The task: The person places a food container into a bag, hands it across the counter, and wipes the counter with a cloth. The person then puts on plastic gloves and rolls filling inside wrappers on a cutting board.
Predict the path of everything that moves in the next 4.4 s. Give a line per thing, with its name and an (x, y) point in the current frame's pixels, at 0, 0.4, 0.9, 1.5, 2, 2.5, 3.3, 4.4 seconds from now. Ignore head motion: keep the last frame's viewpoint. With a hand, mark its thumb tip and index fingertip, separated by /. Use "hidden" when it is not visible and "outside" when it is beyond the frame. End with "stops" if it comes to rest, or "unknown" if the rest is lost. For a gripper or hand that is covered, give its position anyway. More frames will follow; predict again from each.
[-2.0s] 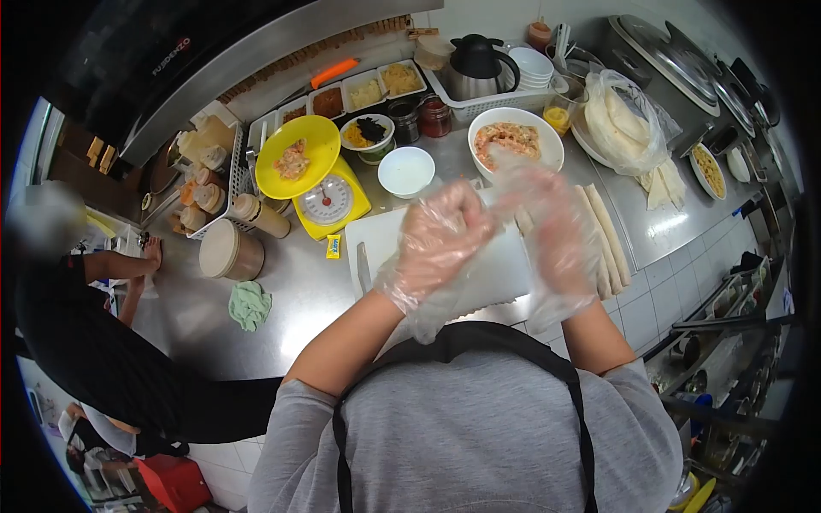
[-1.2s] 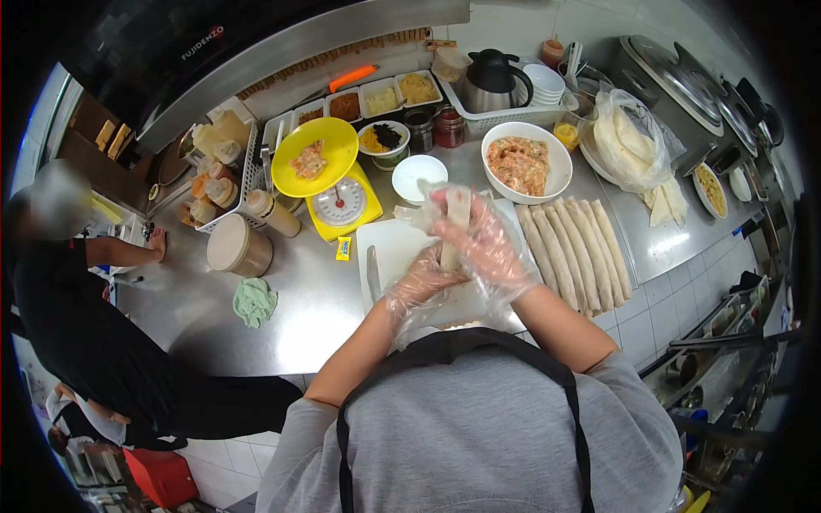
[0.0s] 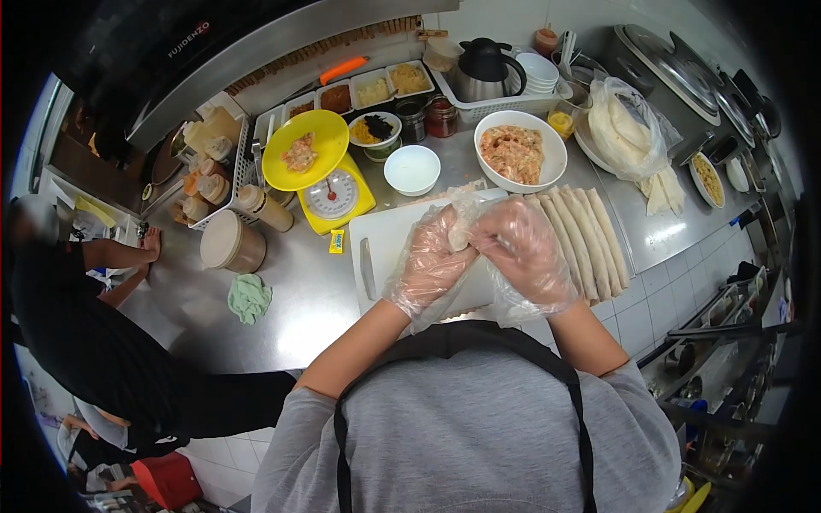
rolled spring roll: (459, 231) (457, 231) (454, 223) (494, 247) (620, 211) (609, 235) stops
stack of spring roll wrappers: (622, 131) (622, 131) (622, 131) (622, 131) (622, 131) (622, 131) (622, 131) (550, 136)
left hand: (477, 242)/(474, 218) (486, 238)/(477, 219) (483, 245)/(476, 219) (537, 190)/(509, 188) (619, 113)/(606, 107) (541, 109)/(529, 103) (632, 102)/(612, 104) (543, 58)/(536, 56)
right hand: (476, 243)/(478, 231) (470, 254)/(460, 231) (481, 254)/(459, 234) (508, 271)/(495, 214) (616, 232)/(625, 214) (647, 139)/(646, 127) (647, 80)/(646, 78) (651, 121)/(649, 114)

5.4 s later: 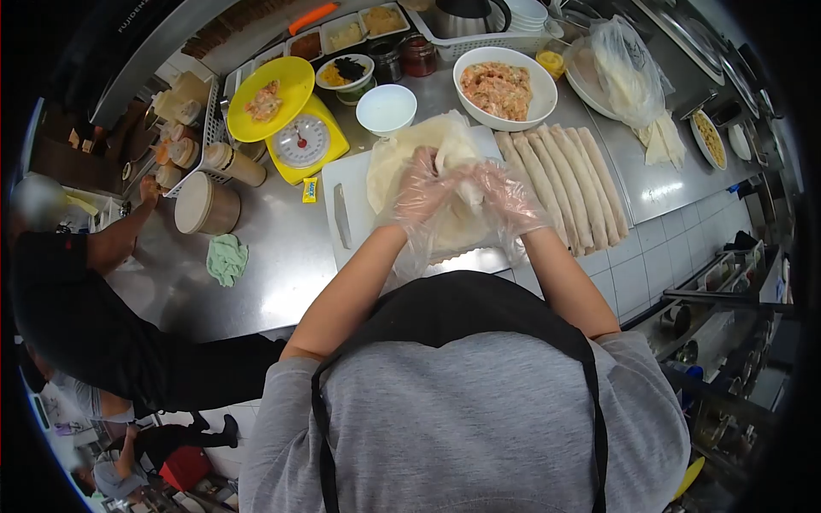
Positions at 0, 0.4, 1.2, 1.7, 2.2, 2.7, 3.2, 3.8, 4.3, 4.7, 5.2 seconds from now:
stack of spring roll wrappers: (430, 180) (430, 190) (709, 73) (620, 70) stops
single thin spring roll wrapper: hidden hidden (387, 186) (435, 150) (403, 149) (423, 193) (442, 182) (415, 200) stops
portion of pink meat filling: (264, 101) (264, 101) (264, 101) (264, 101) (264, 101) (264, 101) (264, 101) (264, 101) (264, 108) (390, 182) (432, 194)
left hand: (462, 168)/(443, 159) (364, 167)/(366, 169) (328, 179)/(326, 175) (389, 127)/(391, 128) (348, 156)/(347, 150) (420, 179)/(373, 123) (393, 189)/(387, 175) (366, 195)/(350, 179) (363, 198)/(356, 177) stops
right hand: (468, 177)/(473, 167) (488, 160)/(495, 156) (719, 42)/(718, 29) (497, 111)/(463, 49) (454, 135)/(451, 123) (399, 167)/(402, 154) (488, 142)/(484, 130) (365, 98)/(366, 78) (259, 120)/(254, 112) (387, 182)/(378, 167) (443, 85)/(465, 90)

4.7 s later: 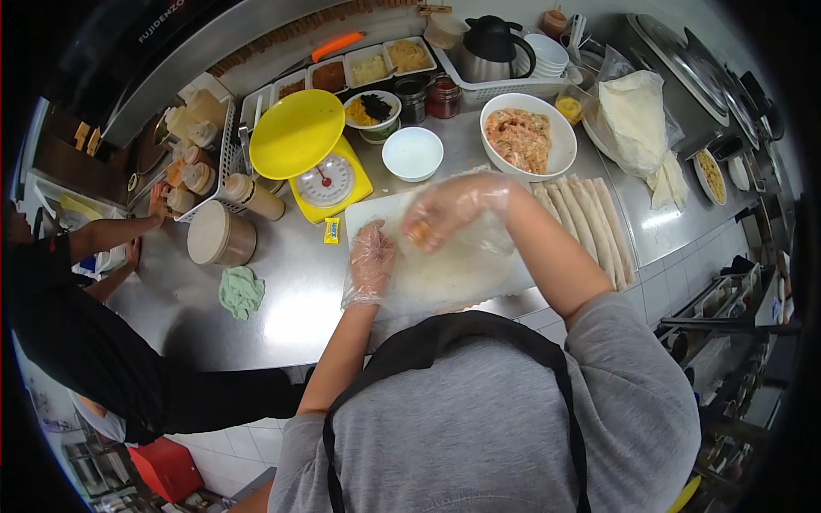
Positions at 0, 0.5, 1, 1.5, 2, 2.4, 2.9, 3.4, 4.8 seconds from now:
portion of pink meat filling: (418, 232) (455, 243) stops
portion of pink meat filling: hidden hidden hidden (299, 109) (278, 138) (278, 138) (276, 138) (285, 130) (288, 128)
left hand: (389, 244)/(383, 224) (387, 241)/(384, 225) (387, 243)/(383, 228) (388, 242)/(383, 225) (390, 237)/(378, 222) (426, 200)/(420, 191) (383, 240)/(379, 234) (371, 254)/(370, 261) (374, 267)/(373, 275)
right hand: (423, 239)/(411, 220) (470, 133)/(489, 137) (473, 115)/(490, 105) (286, 124)/(290, 90) (278, 83)/(278, 66) (402, 100)/(413, 60) (283, 121)/(282, 100) (288, 104)/(288, 94) (299, 107)/(299, 92)

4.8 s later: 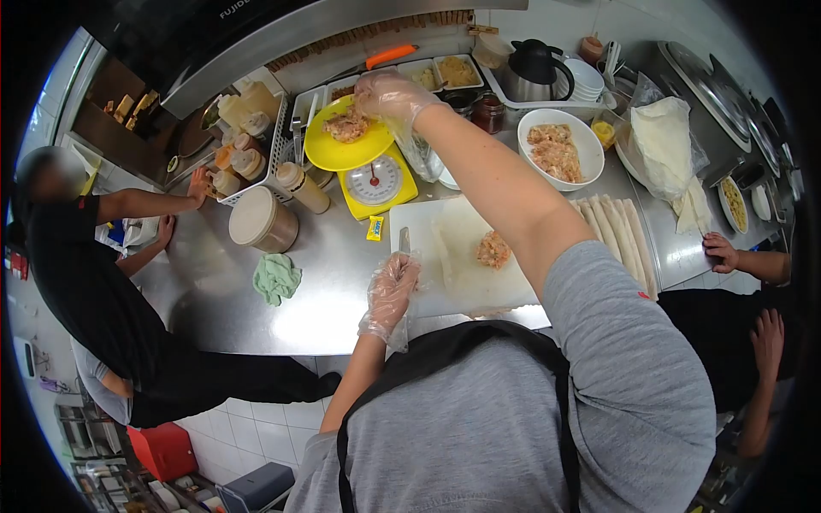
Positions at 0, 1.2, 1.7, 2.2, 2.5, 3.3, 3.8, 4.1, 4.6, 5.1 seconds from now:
portion of pink meat filling: (494, 250) (494, 250) (499, 251) (504, 252) (534, 223) (485, 265) (474, 261) stops
left hand: (416, 264)/(413, 271) (415, 265)/(413, 274) (519, 233)/(514, 228) (444, 282)/(441, 270) (470, 277)/(471, 258) (476, 268)/(480, 259) (443, 276)/(437, 255) (466, 269)/(460, 231) (438, 281)/(438, 246) (455, 274)/(453, 250)
right hand: (359, 106)/(359, 93) (541, 150)/(548, 140) (505, 168)/(524, 128) (496, 263)/(496, 243) (543, 220)/(542, 207) (499, 269)/(494, 261) (485, 283)/(482, 238) (492, 276)/(483, 242) (501, 273)/(498, 243) (507, 274)/(505, 246)

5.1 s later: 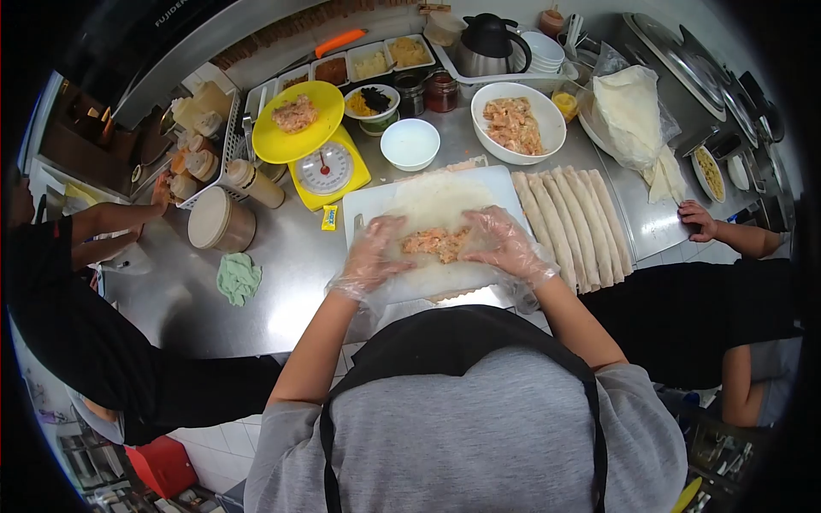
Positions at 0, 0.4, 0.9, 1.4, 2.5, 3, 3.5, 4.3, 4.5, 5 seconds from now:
portion of pink meat filling: (435, 244) (433, 242) (453, 245) (469, 242) (484, 238) (451, 243) (456, 243) (428, 243) (422, 243) (441, 235)
left hand: (411, 258)/(407, 233) (428, 257)/(422, 217) (448, 260)/(451, 240) (462, 257)/(464, 209) (482, 254)/(480, 215) (414, 263)/(412, 219) (440, 256)/(443, 237) (417, 258)/(419, 210) (406, 259)/(403, 213) (427, 257)/(437, 214)
right hand: (466, 255)/(461, 225) (451, 255)/(441, 228) (470, 248)/(464, 234) (477, 257)/(472, 225) (495, 252)/(491, 227) (493, 252)/(491, 220) (473, 238)/(474, 234) (442, 254)/(437, 225) (438, 248)/(432, 221) (457, 243)/(455, 232)

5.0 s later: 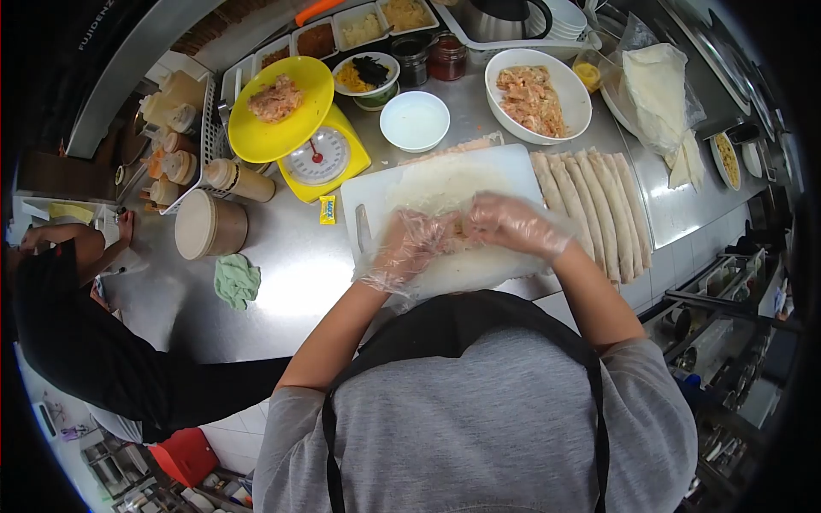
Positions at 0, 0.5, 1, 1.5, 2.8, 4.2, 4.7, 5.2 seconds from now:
portion of pink meat filling: (455, 230) (468, 235) (480, 234) (490, 233) (477, 269) (448, 249) (473, 243) (475, 240)
left hand: (439, 254)/(451, 208) (455, 252)/(461, 192) (481, 246)/(489, 198) (499, 245)/(502, 187) (502, 209)/(488, 169) (443, 235)/(439, 220) (472, 254)/(466, 235) (490, 245)/(488, 199)
right hand: (474, 242)/(472, 229) (490, 249)/(483, 218) (508, 242)/(507, 234) (519, 245)/(518, 221) (480, 146)/(558, 54) (461, 238)/(463, 231) (488, 246)/(491, 237) (500, 240)/(501, 222)

